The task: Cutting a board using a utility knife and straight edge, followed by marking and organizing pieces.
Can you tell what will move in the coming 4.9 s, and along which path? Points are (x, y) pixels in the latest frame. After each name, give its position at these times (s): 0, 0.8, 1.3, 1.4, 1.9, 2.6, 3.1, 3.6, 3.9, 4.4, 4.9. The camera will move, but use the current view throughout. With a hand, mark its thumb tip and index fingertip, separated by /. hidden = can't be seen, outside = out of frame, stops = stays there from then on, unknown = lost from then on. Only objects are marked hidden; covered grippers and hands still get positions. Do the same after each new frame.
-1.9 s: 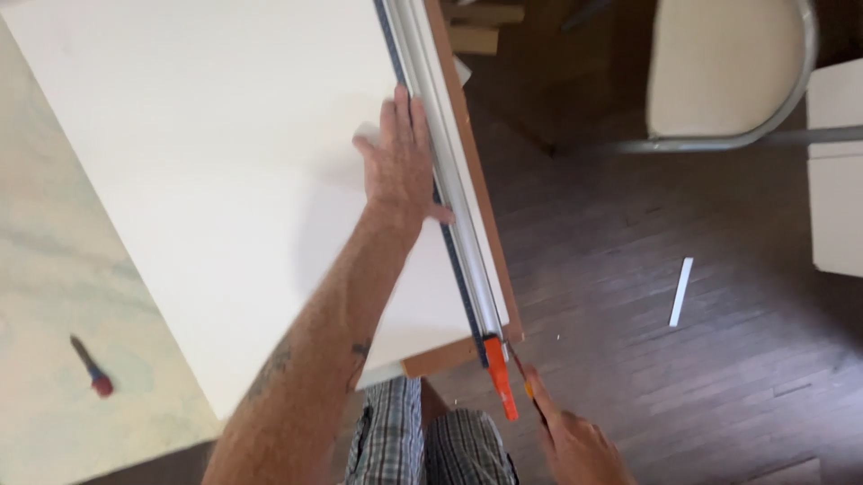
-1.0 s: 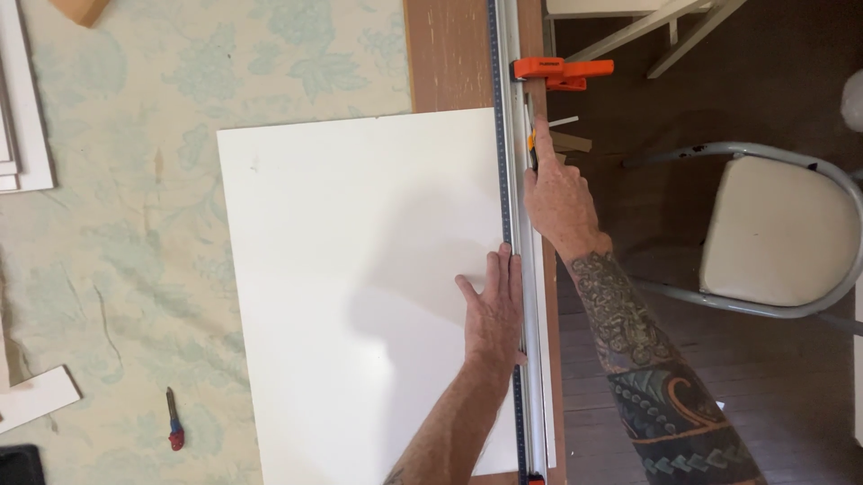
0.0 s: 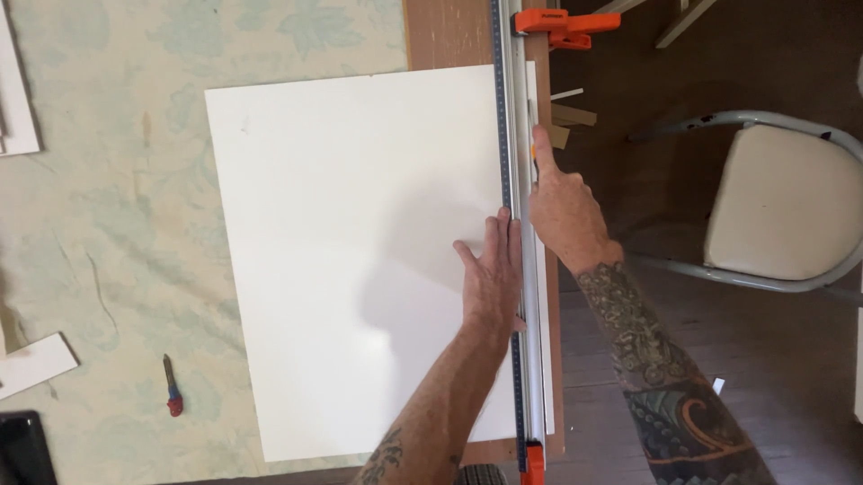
yellow and black utility knife: (535, 154) (541, 280) (581, 333) (576, 251) (535, 105) (545, 177) (544, 288) (554, 107) (544, 94) (540, 102) (541, 166)
right hand: (541, 189)/(537, 127) (543, 310)/(542, 250) (573, 368)/(586, 303) (573, 291)/(585, 224) (536, 135)/(540, 73) (551, 211)/(542, 155) (556, 325)/(544, 262) (552, 138)/(567, 74) (542, 120)/(552, 60) (539, 130)/(545, 73) (547, 196)/(545, 138)

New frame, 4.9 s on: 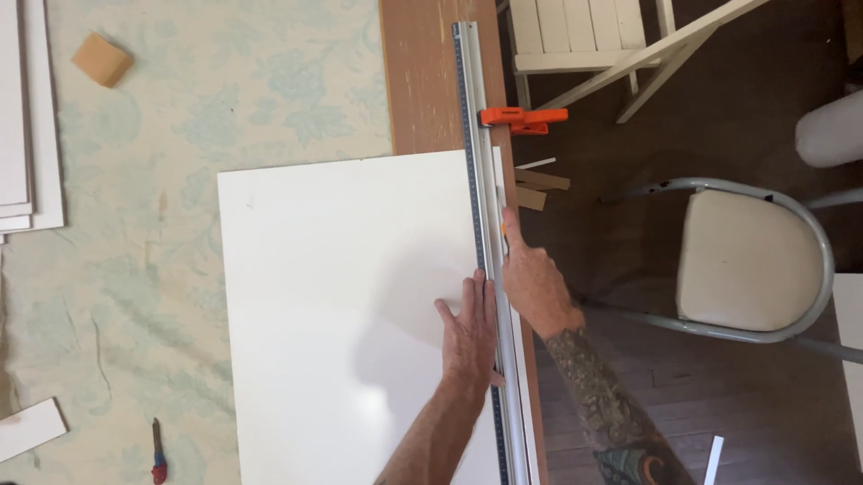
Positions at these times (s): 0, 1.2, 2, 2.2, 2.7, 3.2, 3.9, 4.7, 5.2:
yellow and black utility knife: (504, 233) (509, 171) (505, 229) (507, 253) (516, 352) (529, 250) (500, 188) (528, 328) (527, 341)
left hand: (497, 388)/(493, 286) (505, 385)/(495, 283) (499, 388)/(495, 286) (499, 387)/(494, 287) (496, 384)/(490, 285) (498, 391)/(494, 287) (500, 386)/(495, 287) (494, 386)/(491, 284) (498, 372)/(478, 303)
right hand: (510, 259)/(506, 209) (507, 192)/(518, 143) (510, 261)/(506, 209) (512, 286)/(507, 233) (520, 380)/(518, 323) (524, 277)/(531, 225) (504, 216)/(502, 168) (524, 359)/(538, 304) (528, 347)/(513, 352)

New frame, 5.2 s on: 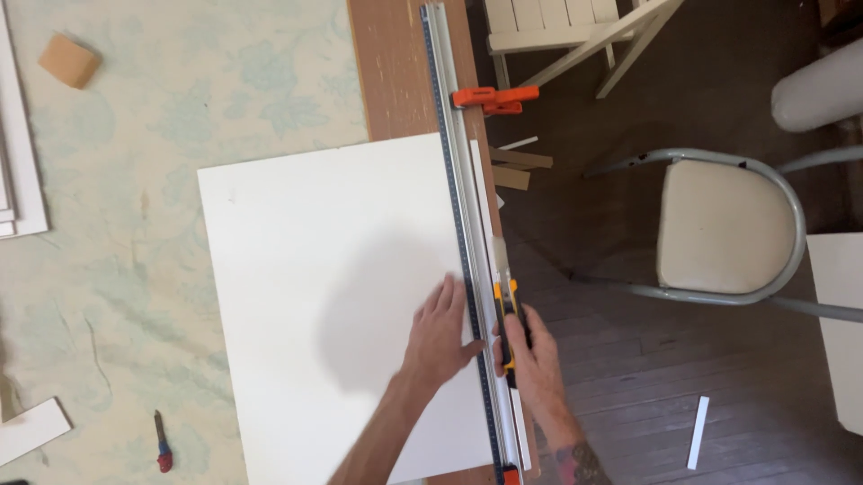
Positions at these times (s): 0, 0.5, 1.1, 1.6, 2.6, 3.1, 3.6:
yellow and black utility knife: (507, 313) (401, 356) (172, 359) stops
orange spring clamp: (511, 476) (511, 476) (511, 476) (511, 476) outside (501, 464) (592, 442)
long thin white board strip: (500, 303) (500, 303) (505, 306) (540, 307) hidden hidden hidden
left hand: (483, 344)/(461, 281) (408, 372)/(402, 340) (193, 374)/(158, 380) (386, 437)/(386, 409) (504, 414)/(495, 367) (508, 417)/(490, 366) (525, 466)/(473, 410)
right hand: (508, 318)/(495, 323) (390, 410)/(393, 334) (509, 326)/(517, 311) (545, 356)/(534, 344) outside outside (557, 468)/(566, 423)

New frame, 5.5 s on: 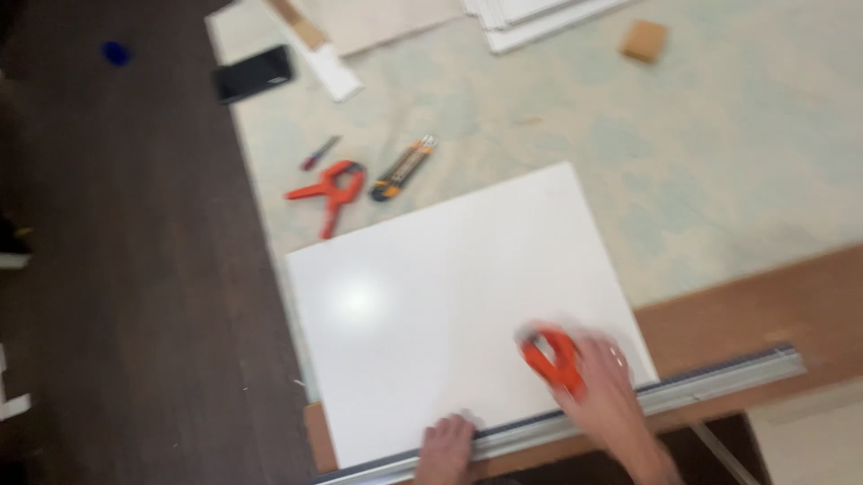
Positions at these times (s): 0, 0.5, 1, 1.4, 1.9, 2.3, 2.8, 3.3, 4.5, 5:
long metal straight edge: (553, 426) (498, 337) (446, 254) (427, 213) (386, 184) (411, 186) stops
orange spring clamp: (554, 358) (333, 122) stops
red and blue pencil: (320, 154) (320, 154) (320, 154) (323, 152) (329, 149) (332, 116) outside outside (328, 29) (440, 341)
right hand: (553, 381)/(544, 334) (360, 236)/(360, 194) (400, 325)/(400, 317) (319, 158)/(323, 143) (291, 129)/(314, 108) (307, 76)/(306, 72) outside outside outside (433, 306)/(436, 305)

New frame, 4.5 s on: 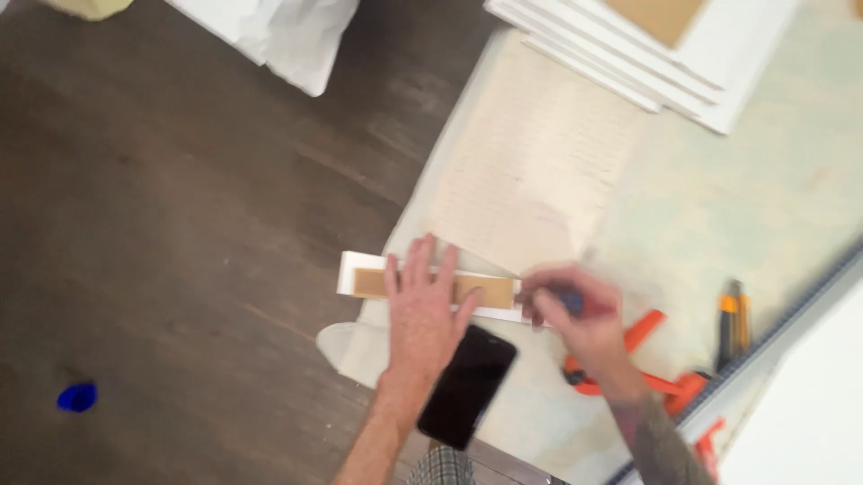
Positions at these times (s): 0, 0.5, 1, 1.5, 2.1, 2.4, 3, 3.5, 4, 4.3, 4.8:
red and blue pencil: (564, 299) outside outside outside outside outside outside outside outside stops
left hand: (485, 297)/(459, 252) outside/(862, 484) (838, 484)/(835, 437) outside/(839, 440) stops
right hand: (538, 289)/(527, 285) outside outside outside outside outside outside outside outside stops

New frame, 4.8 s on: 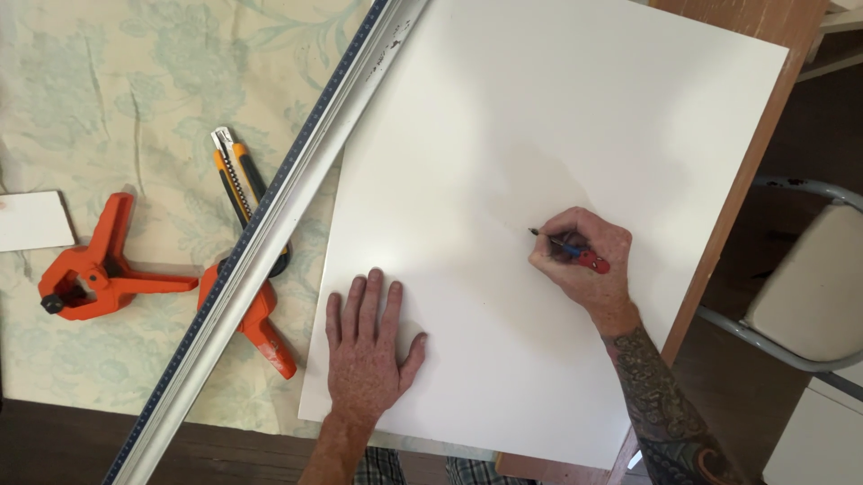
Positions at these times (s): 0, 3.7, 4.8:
large white board: (530, 226) hidden (577, 26)
left hand: (425, 333)/(398, 285) outside outside

